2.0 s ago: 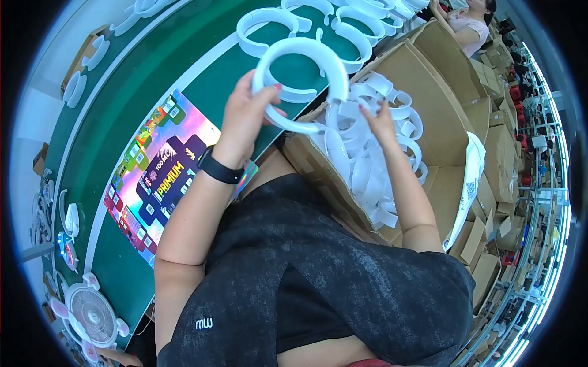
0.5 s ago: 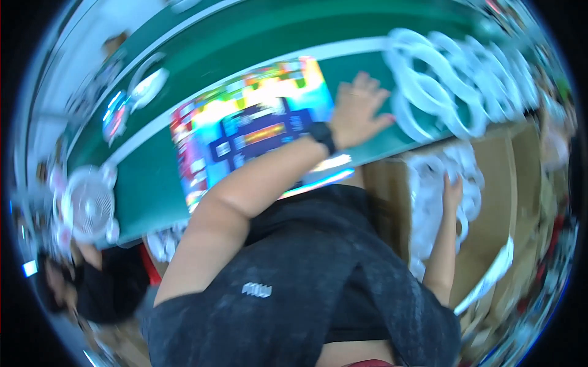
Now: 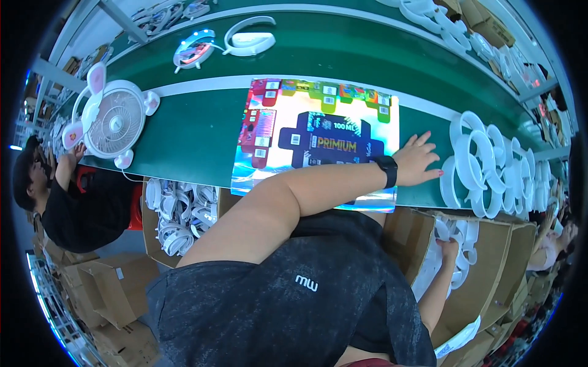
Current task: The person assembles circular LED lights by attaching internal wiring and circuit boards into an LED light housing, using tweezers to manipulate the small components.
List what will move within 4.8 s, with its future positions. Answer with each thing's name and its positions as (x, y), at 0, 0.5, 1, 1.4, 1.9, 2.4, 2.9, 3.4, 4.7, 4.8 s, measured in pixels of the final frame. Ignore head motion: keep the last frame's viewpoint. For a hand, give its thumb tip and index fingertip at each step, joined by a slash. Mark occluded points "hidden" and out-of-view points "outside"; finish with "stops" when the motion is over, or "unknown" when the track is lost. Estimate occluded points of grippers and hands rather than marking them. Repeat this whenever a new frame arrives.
translucent white C-shaped diffuser: hidden (512, 240) (424, 141) (429, 151) stops
G-shaped LED lamp housing, blue and red lights: (194, 50) (194, 50) (194, 50) (218, 43) (222, 57) (280, 150) (272, 155) (273, 157) (278, 164) (278, 165)
white G-shaped lamp front cover: (250, 39) (250, 39) (250, 39) (282, 35) (329, 50) (357, 128) stops
left hand: (439, 176)/(435, 161) (451, 158)/(444, 151) (267, 56)/(259, 48) (235, 65)/(225, 54) (251, 83)/(246, 74) (282, 206)/(283, 195) (309, 184)/(301, 180) (308, 173)/(307, 168) (311, 173)/(316, 170) (310, 173)/(317, 171)
right hand: (438, 242)/(448, 238) (490, 243)/(501, 239) (423, 149)/(433, 137) (298, 60)/(298, 48) (353, 91)/(355, 82) (376, 187)/(372, 170) (324, 189)/(324, 174) (322, 183)/(323, 177) (321, 189)/(322, 178) (321, 189)/(322, 178)

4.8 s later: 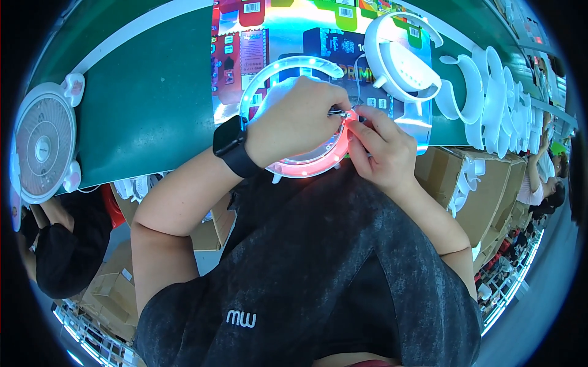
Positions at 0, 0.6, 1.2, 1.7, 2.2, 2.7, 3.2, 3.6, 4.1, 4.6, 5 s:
translucent white C-shaped diffuser: (459, 88) (459, 88) (461, 103) (445, 80) (354, 103) (355, 120) (363, 138) (363, 139) (358, 129) (340, 127) (380, 78)
G-shaped LED lamp housing, blue and red lights: (299, 117) (309, 106) (352, 107) (352, 107) (351, 111) (358, 125) (363, 135) (363, 134) (363, 128) (348, 128) (385, 83)
left hand: (337, 116)/(343, 111) (338, 100)/(343, 92) (437, 150)/(435, 130) (335, 130)/(322, 31) (330, 152)/(300, 66) (331, 110)/(300, 51) (353, 84)/(348, 70) (350, 89)/(351, 72) (353, 88)/(354, 62) (321, 71)/(319, 82) (350, 110)/(342, 78)
right hand: (352, 136)/(353, 122) (458, 118)/(463, 107) (517, 127)/(478, 80) (426, 139)/(431, 121) (373, 160)/(350, 140) (400, 157)/(415, 129) (404, 128)/(402, 106) (401, 134)/(401, 109) (398, 122)/(403, 102) (385, 93)/(371, 109) (424, 82)/(399, 80)

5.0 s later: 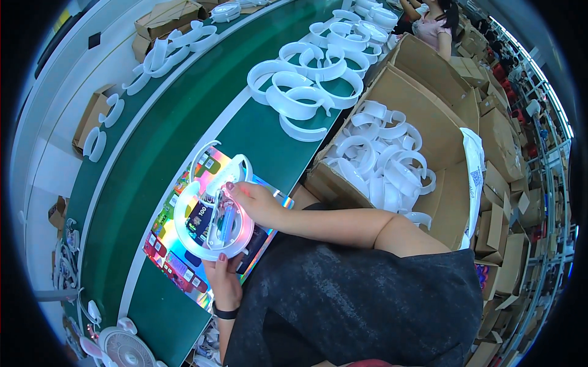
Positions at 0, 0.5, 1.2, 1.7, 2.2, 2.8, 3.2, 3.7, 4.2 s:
translucent white C-shaped diffuser: (213, 222) (217, 237) (213, 241) (182, 254) (182, 256) (198, 232) (208, 192) (200, 105) (209, 89)
G-shaped LED lamp housing, blue and red lights: (217, 221) (219, 237) (216, 241) (183, 253) (185, 256) (200, 234) (208, 194) (201, 105) (210, 88)
white G-shaped lamp front cover: (223, 172) (223, 172) (223, 172) (228, 178) (237, 182) (196, 227) (199, 192) (197, 93) (226, 67)
left hand: (218, 253)/(210, 238) (204, 248)/(199, 233) (202, 250)/(198, 235) (179, 260)/(178, 250) (180, 259)/(181, 251) (177, 255)/(179, 244) (165, 223)/(177, 211) (159, 121)/(167, 119) (172, 126)/(168, 124)
right hand: (227, 192)/(228, 201) (248, 207)/(238, 200) (245, 209)/(235, 202) (250, 170)/(264, 160) (232, 138)/(239, 138) (200, 200)/(197, 187) (235, 184)/(226, 153) (384, 149)/(387, 140) (409, 169)/(415, 157)

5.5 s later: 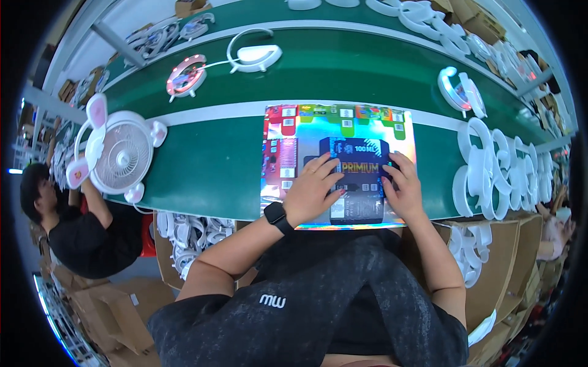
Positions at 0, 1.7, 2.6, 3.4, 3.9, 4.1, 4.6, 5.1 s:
G-shaped LED lamp housing, red lights: (187, 77) (310, 158) (316, 173) (317, 184) (313, 184) (311, 184) (314, 188) (309, 186)
white G-shaped lamp front cover: (254, 52) (381, 134) (392, 145) stops
left hand: (341, 192)/(341, 175) (300, 190)/(299, 178) (339, 193)/(342, 185) (337, 186)/(329, 185) (339, 186)/(346, 175) (335, 184)/(344, 172) (344, 188)/(353, 181) (334, 185)/(341, 177)
right hand: (386, 180)/(386, 167) (398, 170)/(396, 160) (351, 196)/(352, 186) (347, 190)/(348, 184) (352, 188)/(352, 185) (349, 189)/(350, 186) (357, 189)/(355, 184) (348, 200)/(347, 189)

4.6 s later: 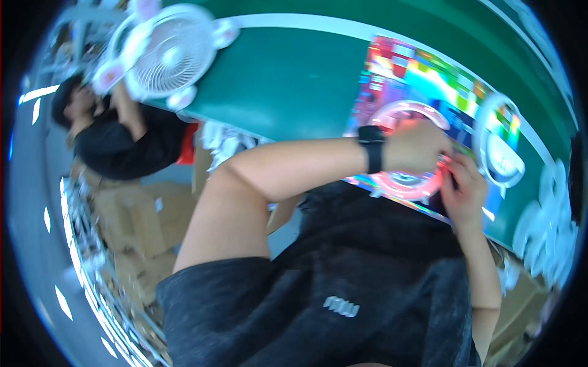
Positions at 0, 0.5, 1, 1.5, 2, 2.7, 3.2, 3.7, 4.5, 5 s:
translucent white C-shaped diffuser: (545, 211) (545, 211) (545, 211) (544, 215) (555, 208) (474, 173) (461, 165) (460, 167) (444, 188) (439, 191)
G-shaped LED lamp housing, red lights: (410, 151) (401, 147) (406, 149) (435, 152) (442, 167) (442, 167) (445, 171) (447, 167) (444, 188) (437, 192)
left hand: (432, 161)/(442, 157) (424, 154)/(433, 148) (429, 153)/(437, 148) (455, 158)/(460, 150) (452, 101)/(455, 89) (463, 146)/(477, 140) (446, 112)/(442, 110) (443, 112)/(441, 113) (453, 149)/(459, 135) (446, 150)/(454, 137)
right hand: (446, 169)/(447, 164) (433, 177)/(438, 165) (437, 180)/(442, 169) (533, 228)/(546, 228) (534, 235)/(540, 225) (508, 191)/(515, 163) (447, 214)/(442, 188) (441, 218)/(437, 191) (470, 198)/(477, 184) (464, 202)/(472, 188)

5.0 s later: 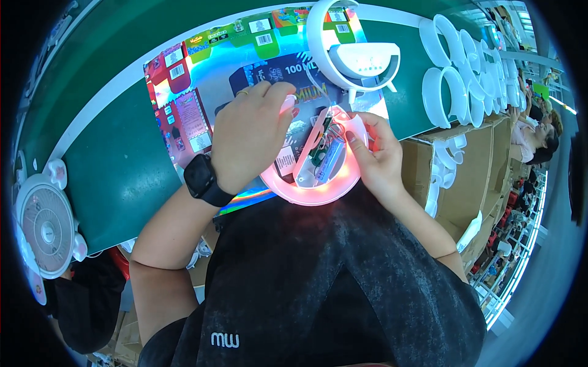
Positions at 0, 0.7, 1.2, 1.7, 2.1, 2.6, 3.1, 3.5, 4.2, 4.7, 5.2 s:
translucent white C-shaped diffuser: (312, 151) (315, 149) (304, 138) (283, 8) (412, 15) stops
G-shaped LED lamp housing, red lights: (315, 150) (313, 145) (298, 135) (285, 9) (417, 19) stops
white G-shaped lamp front cover: (354, 50) (354, 50) (325, 46) outside outside stops
bunch of white C-shaped diffusers: hidden hidden hidden hidden hidden hidden hidden hidden hidden (476, 152) (422, 75)
left hand: (288, 112)/(290, 91) (295, 126)/(286, 81) (219, 76)/(217, 65) outside (330, 2)/outside (329, 5)/outside (321, 3)/outside (335, 24)/(338, 0) (251, 168)/(242, 138) (264, 174)/(254, 146) (271, 176)/(263, 149)
right hand: (350, 137)/(349, 118) (327, 153)/(333, 110) (323, 106)/(322, 88) (422, 191)/(434, 175) (434, 243)/(436, 234) (393, 279)/(391, 268) (355, 268)/(351, 263) (376, 255)/(370, 248) (437, 127)/(444, 124) (483, 164)/(486, 171) (454, 76)/(455, 51)

